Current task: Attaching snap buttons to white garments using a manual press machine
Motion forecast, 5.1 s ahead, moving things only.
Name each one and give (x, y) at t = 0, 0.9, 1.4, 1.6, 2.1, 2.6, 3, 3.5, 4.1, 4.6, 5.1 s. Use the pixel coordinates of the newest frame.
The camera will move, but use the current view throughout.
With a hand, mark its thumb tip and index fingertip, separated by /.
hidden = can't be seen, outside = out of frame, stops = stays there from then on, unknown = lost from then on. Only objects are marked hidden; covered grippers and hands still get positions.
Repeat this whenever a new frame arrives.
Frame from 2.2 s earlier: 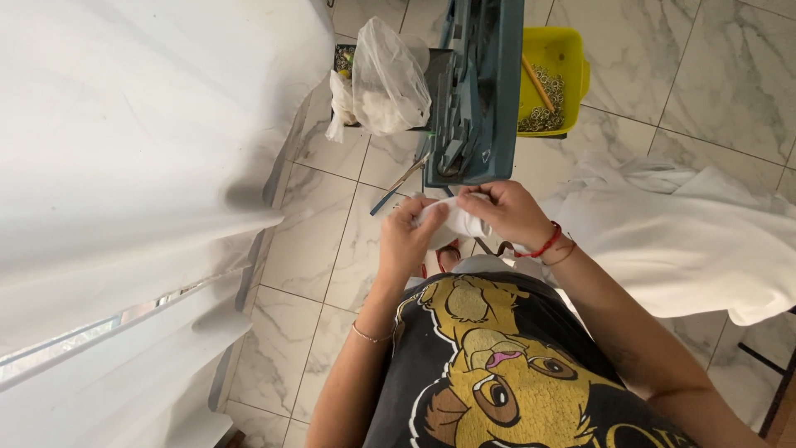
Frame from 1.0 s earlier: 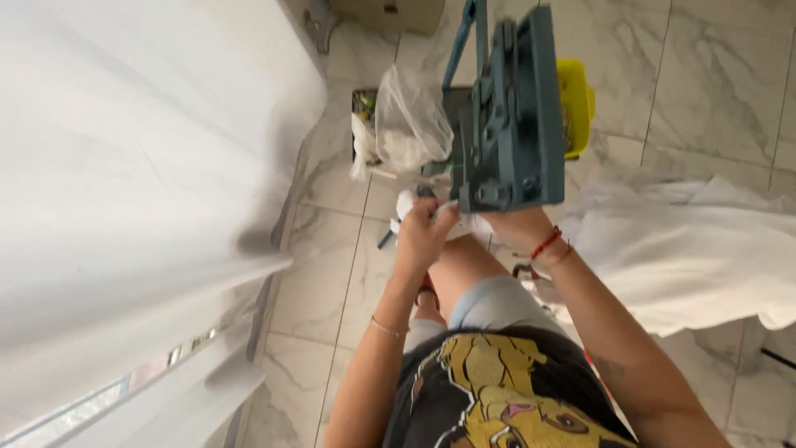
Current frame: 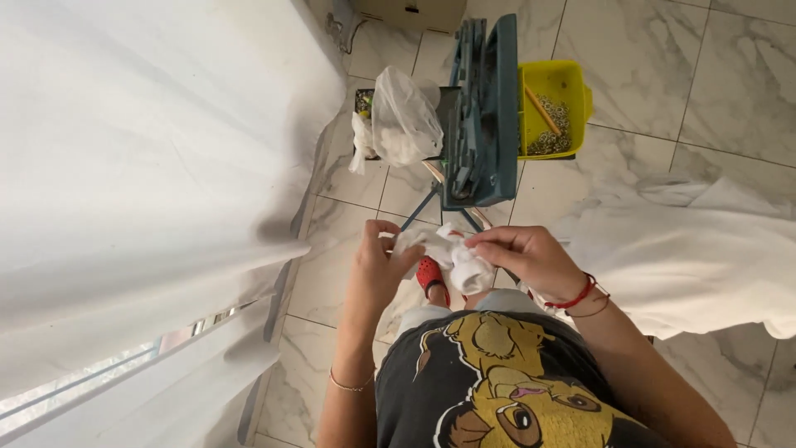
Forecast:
small white garment with orange print: (448, 254) (466, 269) (461, 263) (459, 264) (452, 260) (452, 285) (462, 278) (459, 276) (460, 275) (475, 256) (466, 269)
left hand: (423, 253)/(397, 236) (477, 285)/(450, 272) (447, 289)/(443, 282) (454, 293)/(448, 284) (429, 290)/(417, 286) (390, 277)/(375, 253) (459, 259)/(445, 256) (466, 261)/(459, 256) (457, 243)/(456, 243) (474, 254)/(473, 251) (470, 254)/(474, 252)
right hand: (479, 248)/(467, 243) (481, 255)/(473, 249) (491, 247)/(488, 240) (471, 256)/(464, 238) (492, 224)/(487, 222) (457, 252)/(452, 254) (458, 246)/(456, 238) (468, 245)/(469, 238) (476, 247)/(474, 239) (502, 172)/(514, 175) (503, 129)/(512, 144)

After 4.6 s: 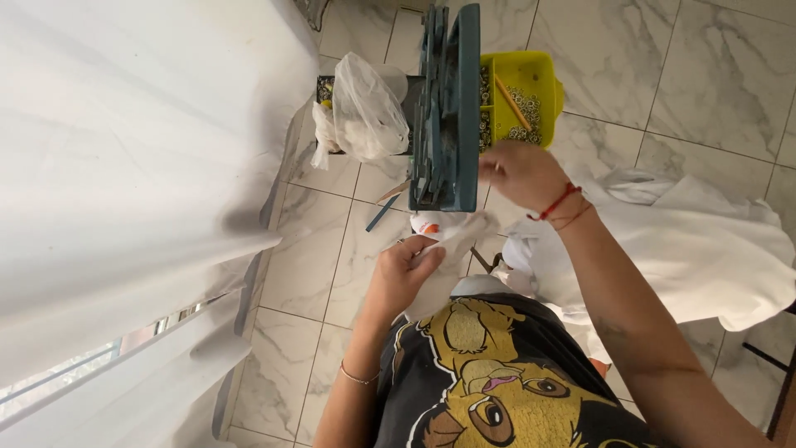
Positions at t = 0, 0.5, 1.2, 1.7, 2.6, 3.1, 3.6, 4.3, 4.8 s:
small white garment with orange print: (442, 258) (432, 272) (434, 256) (434, 268) (423, 274) (423, 276) (423, 274) (405, 240) (399, 227)
left hand: (439, 256)/(440, 252) (436, 257)/(440, 254) (434, 256)/(438, 254) (435, 252)/(438, 255) (423, 256)/(431, 252) (427, 252)/(432, 250) (425, 250)/(430, 249) (404, 202)/(407, 207) (406, 203)/(407, 212)
right hand: (470, 169)/(483, 172) (471, 123)/(481, 139) (427, 199)/(426, 184) (503, 118)/(504, 118) (439, 174)/(439, 175) (432, 182)/(431, 187) (437, 244)/(437, 248) (416, 185)/(423, 190) (425, 203)/(443, 222)

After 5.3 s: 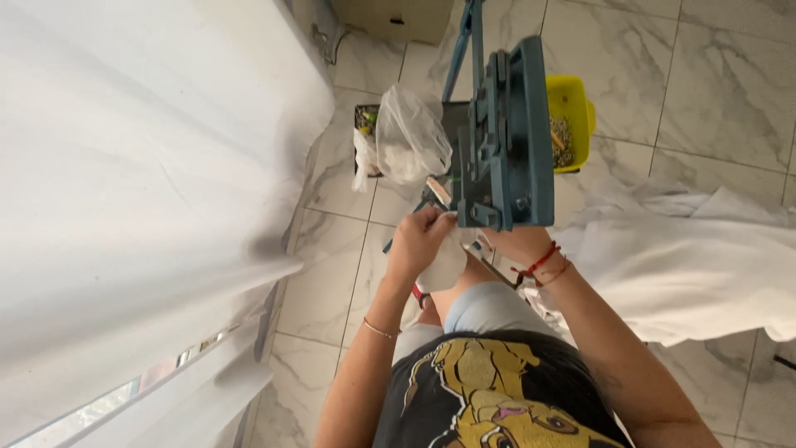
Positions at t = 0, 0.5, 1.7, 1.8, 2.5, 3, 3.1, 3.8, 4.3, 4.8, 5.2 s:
small white garment with orange print: (444, 255) (464, 254) (476, 280) (478, 281) (478, 275) (480, 278) (480, 277) (476, 275) (474, 275) (469, 276) (465, 280)
left hand: (452, 220)/(447, 228) (480, 252)/(471, 243) (465, 259)/(464, 263) (469, 260)/(466, 264) (470, 257)/(470, 259) (471, 258)/(470, 260) (472, 259)/(470, 261) (470, 258)/(470, 258) (466, 257)/(466, 259) (460, 256)/(460, 257) (456, 262)/(458, 263)
right hand: (476, 235)/(503, 254) (482, 242)/(485, 237) (480, 216)/(505, 235) (480, 214)/(503, 226) (532, 157)/(531, 153) (538, 154)/(536, 152) (537, 152)/(535, 149) (538, 156)/(538, 152) (548, 138)/(539, 137) (508, 178)/(507, 177) (480, 203)/(475, 203)

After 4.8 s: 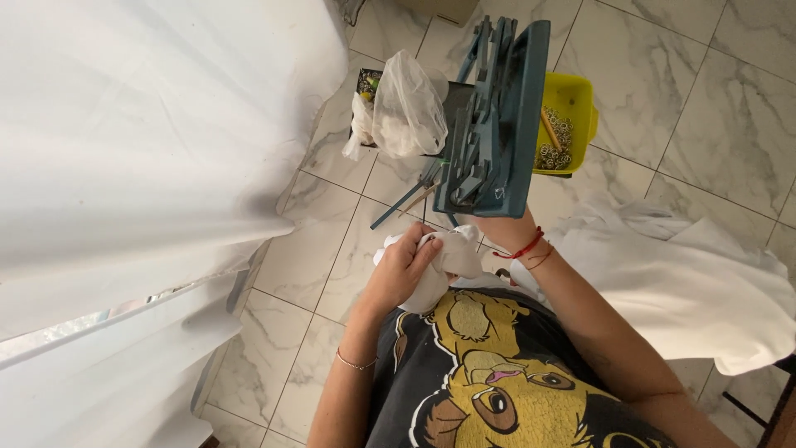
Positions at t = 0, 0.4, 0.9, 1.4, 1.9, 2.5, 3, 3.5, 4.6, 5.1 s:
small white garment with orange print: (440, 263) (436, 266) (443, 270) (451, 277) (453, 276) (445, 260) (435, 237) (425, 235) (442, 237) (468, 266)
left hand: (436, 241)/(436, 243) (430, 246)/(432, 248) (436, 257)/(439, 254) (427, 272)/(439, 257) (429, 262)/(436, 261) (450, 244)/(450, 243) (434, 207)/(438, 211) (434, 204)/(431, 214) (448, 223)/(441, 225) (482, 262)/(476, 258)
right hand: (499, 174)/(498, 173) (464, 193)/(461, 192) (471, 285)/(483, 274) (515, 287)/(520, 278) (497, 268)/(506, 267) (460, 240)/(459, 241) (448, 202)/(457, 189) (448, 204)/(457, 193) (462, 216)/(460, 205) (512, 140)/(515, 144)

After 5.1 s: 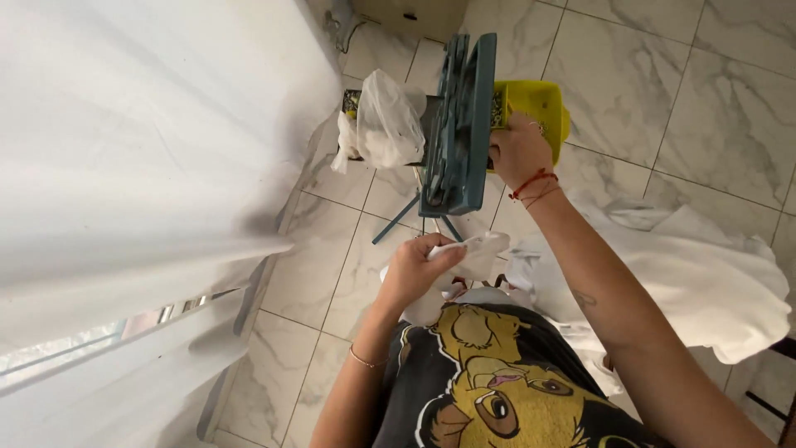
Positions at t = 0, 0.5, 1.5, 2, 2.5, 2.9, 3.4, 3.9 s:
small white garment with orange print: (450, 263) (426, 275) (442, 258) (441, 261) (434, 264) (438, 265) (434, 265) (434, 272)
left hand: (463, 258)/(459, 255) (454, 260)/(450, 257) (461, 247)/(457, 246) (463, 249)/(458, 247) (455, 250)/(451, 248) (456, 260)/(446, 252) (452, 263)/(446, 256) (444, 277)/(438, 268)
right hand: (491, 144)/(495, 147) (442, 215)/(439, 197) (520, 147)/(519, 144) (524, 140)/(518, 135) (512, 137)/(511, 133) (451, 182)/(456, 185) (431, 214)/(434, 197) (461, 289)/(452, 256)

